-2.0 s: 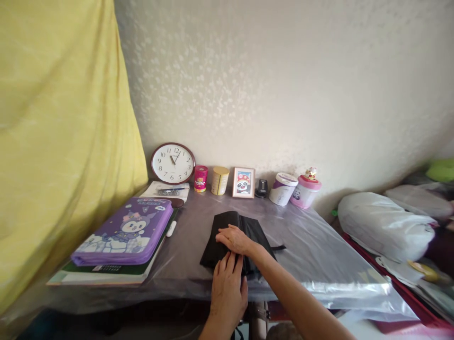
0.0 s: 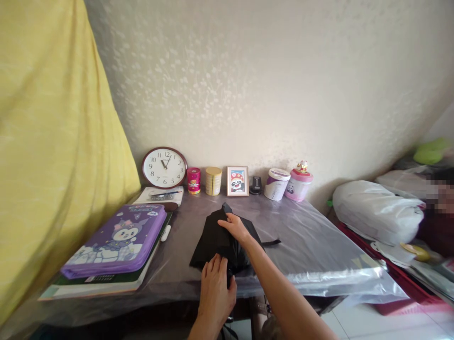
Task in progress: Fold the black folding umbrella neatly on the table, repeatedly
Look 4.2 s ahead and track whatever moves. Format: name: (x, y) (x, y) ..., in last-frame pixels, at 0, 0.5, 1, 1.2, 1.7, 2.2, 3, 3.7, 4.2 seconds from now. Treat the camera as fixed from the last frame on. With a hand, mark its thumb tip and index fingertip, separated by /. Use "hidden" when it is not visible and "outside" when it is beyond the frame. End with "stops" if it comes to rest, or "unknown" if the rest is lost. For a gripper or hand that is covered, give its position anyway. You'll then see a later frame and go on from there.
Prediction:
left hand: (226, 274)/(227, 256) (229, 269)/(229, 258) (234, 272)/(239, 255) (235, 273)/(239, 254) (235, 271)/(239, 254) (234, 272)/(239, 255) (228, 278)/(231, 252) (223, 280)/(224, 249) (220, 274)/(218, 243)
right hand: (218, 221)/(218, 219) (216, 226)/(217, 221) (218, 222)/(216, 222) (226, 224)/(223, 225) (224, 213)/(223, 208) (210, 233)/(207, 233) (242, 235)/(237, 237) (242, 235)/(234, 236) (244, 249)/(238, 253)

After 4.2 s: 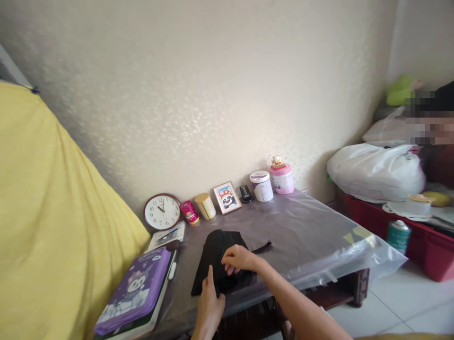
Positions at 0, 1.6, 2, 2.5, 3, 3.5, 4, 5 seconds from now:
black folding umbrella: (221, 261) (226, 260) (229, 262) stops
left hand: (215, 293)/(209, 265) (224, 297)/(209, 272) (228, 298)/(213, 272) (227, 301)/(214, 277) (231, 303)/(222, 286) (228, 304)/(221, 285) (233, 309)/(228, 276) (232, 307)/(226, 276)
right hand: (226, 263)/(222, 269) (241, 245)/(237, 246) (228, 242)/(234, 241) (217, 249)/(214, 244) (208, 264)/(209, 253) (207, 262)/(207, 267) (215, 261)/(214, 266) (232, 235)/(231, 232)

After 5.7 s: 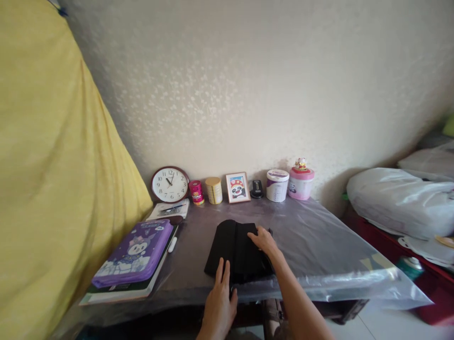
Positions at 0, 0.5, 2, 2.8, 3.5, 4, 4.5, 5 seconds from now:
right hand: (250, 233)/(253, 232) (231, 224)/(231, 223) (221, 239)/(218, 237) (220, 238)/(216, 237) (224, 245)/(219, 241) (256, 234)/(255, 229) (256, 238)/(254, 235) (254, 244)/(253, 243)

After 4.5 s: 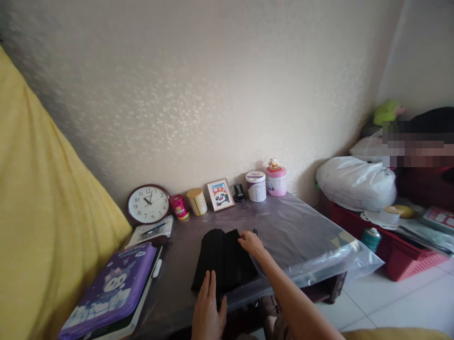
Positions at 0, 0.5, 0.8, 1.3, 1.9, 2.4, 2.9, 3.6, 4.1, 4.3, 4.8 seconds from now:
left hand: (220, 294)/(213, 272) (220, 294)/(213, 272) (220, 295)/(213, 272) (219, 297)/(214, 277) (217, 295)/(210, 281) (219, 297)/(218, 271) stops
right hand: (241, 240)/(240, 238) (241, 247)/(240, 246) (230, 239)/(229, 241) (207, 244)/(209, 244) (203, 251)/(203, 247) (206, 252)/(202, 254) (212, 240)/(212, 232) (200, 257)/(201, 260) (237, 235)/(234, 234) (241, 236)/(238, 235) (240, 236)/(237, 238)

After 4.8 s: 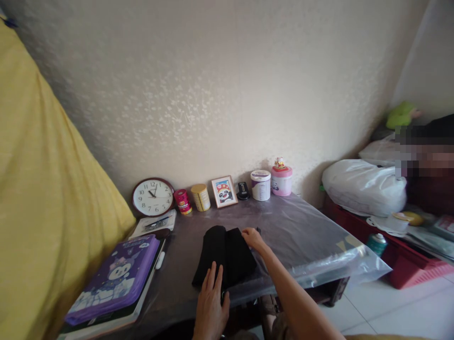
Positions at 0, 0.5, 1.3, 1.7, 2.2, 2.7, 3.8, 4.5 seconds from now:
left hand: (223, 292)/(222, 266) (223, 292)/(222, 266) (220, 294)/(217, 277) (221, 293)/(215, 278) (221, 292)/(219, 271) (219, 296)/(215, 269) stops
right hand: (244, 234)/(240, 236) (237, 242)/(237, 245) (211, 245)/(212, 242) (207, 247)/(204, 249) (206, 255)/(200, 255) (213, 240)/(209, 237) (242, 236)/(240, 234) (240, 241)/(239, 241)

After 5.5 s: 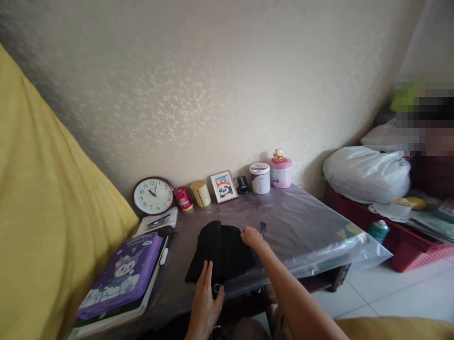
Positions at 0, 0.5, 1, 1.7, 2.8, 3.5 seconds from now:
right hand: (244, 234)/(243, 234) (241, 234)/(241, 237) (232, 237)/(231, 236) unknown

